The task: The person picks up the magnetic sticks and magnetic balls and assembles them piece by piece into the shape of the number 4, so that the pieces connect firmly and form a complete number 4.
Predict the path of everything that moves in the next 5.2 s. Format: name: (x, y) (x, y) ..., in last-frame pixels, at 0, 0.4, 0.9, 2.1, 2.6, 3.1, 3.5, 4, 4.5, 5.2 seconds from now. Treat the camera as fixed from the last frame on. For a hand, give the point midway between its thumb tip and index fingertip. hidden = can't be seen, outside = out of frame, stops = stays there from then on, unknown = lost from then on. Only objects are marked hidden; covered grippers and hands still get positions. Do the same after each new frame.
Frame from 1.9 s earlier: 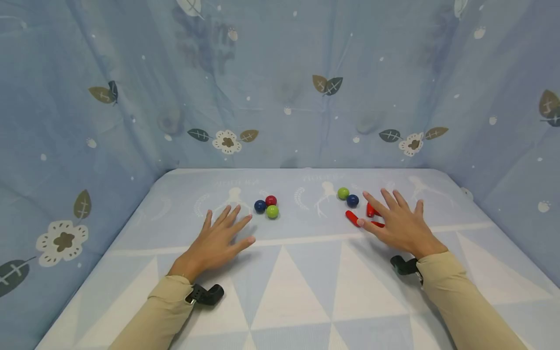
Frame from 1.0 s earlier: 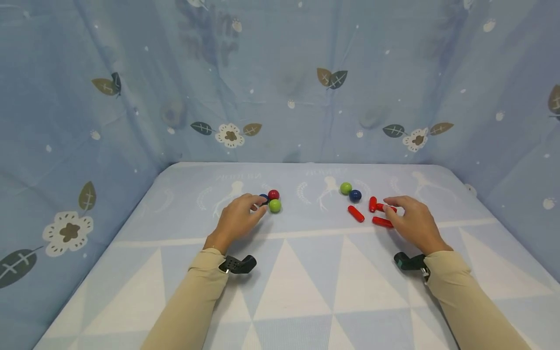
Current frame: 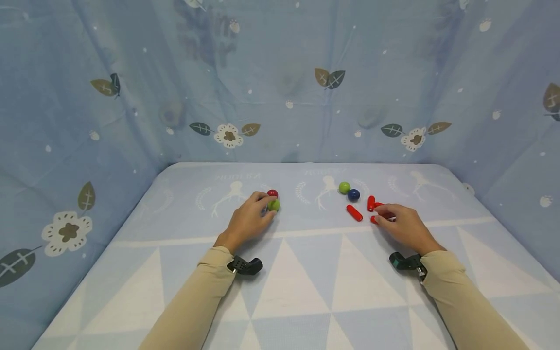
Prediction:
green magnetic ball: (274, 205) (274, 206) (274, 207) (272, 208) (269, 213) (269, 216) (268, 217) (271, 220) (275, 221) (276, 222)
red magnetic stick: (379, 221) (379, 221) (379, 221) (380, 220) (380, 220) (380, 217) (376, 211) (375, 206) (365, 199) (342, 201)
left hand: (272, 206) (274, 208) (274, 210) (270, 209) (270, 215) (270, 216) (268, 215) (270, 216) (273, 218) (278, 220)
right hand: (374, 216) (374, 218) (376, 219) (376, 222) (377, 222) (377, 219) (373, 213) (372, 207) (361, 201) (338, 204)

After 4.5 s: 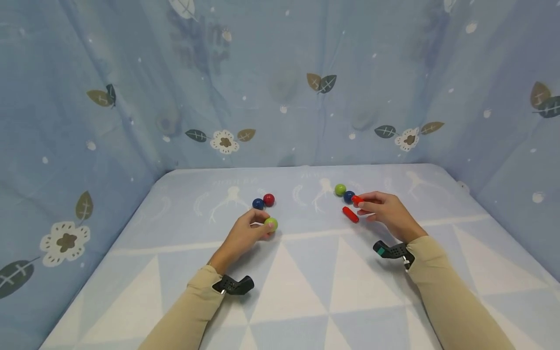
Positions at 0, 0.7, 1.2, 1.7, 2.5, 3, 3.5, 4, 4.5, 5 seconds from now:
green magnetic ball: (271, 225) (273, 225) (273, 223) (277, 226) (280, 229) stops
red magnetic stick: (360, 200) (337, 203) (323, 213) (310, 226) (302, 228) (299, 229) stops
left hand: (270, 222) (274, 224) (273, 224) (276, 225) (280, 229) stops
right hand: (356, 202) (334, 206) (319, 215) (306, 226) (298, 229) (293, 231) stops

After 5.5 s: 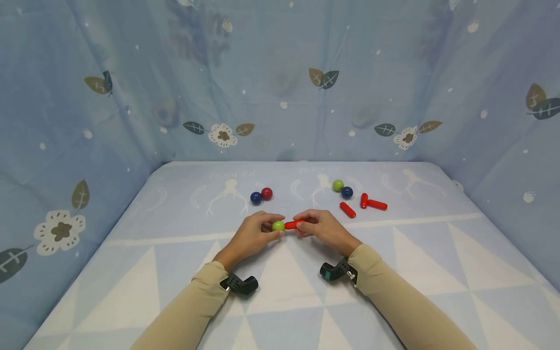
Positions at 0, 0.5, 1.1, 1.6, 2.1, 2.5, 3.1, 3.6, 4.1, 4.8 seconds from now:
right hand: (293, 223) (297, 224) (297, 225) (296, 225) (305, 219) (317, 210) (333, 201) (352, 192) (363, 186) (351, 183)

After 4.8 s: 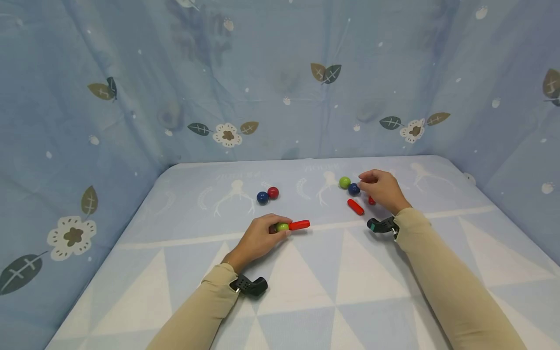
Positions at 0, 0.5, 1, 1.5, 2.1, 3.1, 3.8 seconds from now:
blue magnetic ball: (353, 190) (353, 189) (353, 189) (352, 189) (355, 184) (342, 201) (330, 212)
right hand: (357, 181) (354, 183) (352, 188) (350, 186) (356, 178) (342, 195) (328, 206)

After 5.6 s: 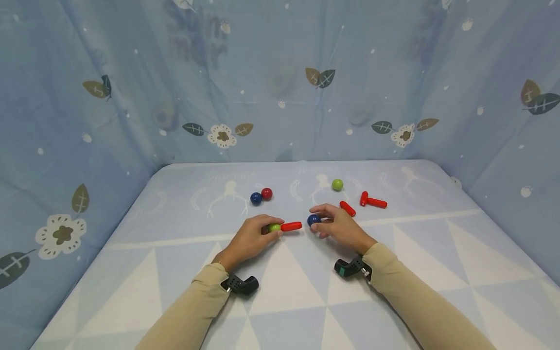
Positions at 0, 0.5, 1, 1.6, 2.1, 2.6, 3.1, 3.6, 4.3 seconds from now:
blue magnetic ball: (313, 221) (313, 221) (312, 222) (310, 222) (309, 224) (309, 221) (308, 220) (308, 217) (296, 205)
right hand: (308, 221) (308, 222) (306, 222) (305, 223) (304, 223) (305, 222) (305, 221) (304, 217) (294, 204)

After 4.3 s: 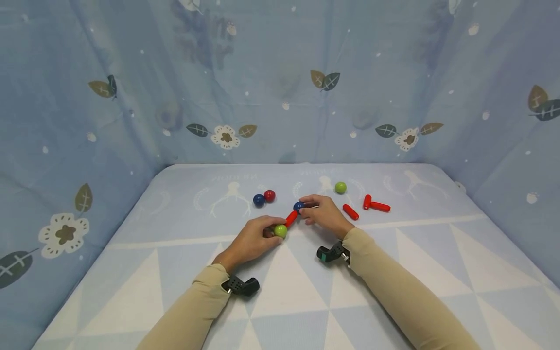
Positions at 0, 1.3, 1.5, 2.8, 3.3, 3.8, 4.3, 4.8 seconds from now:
blue magnetic ball: (299, 207) (288, 203) stops
right hand: (297, 206) (290, 202) (290, 202) (315, 198) (345, 197) (356, 200) (354, 206) (351, 208)

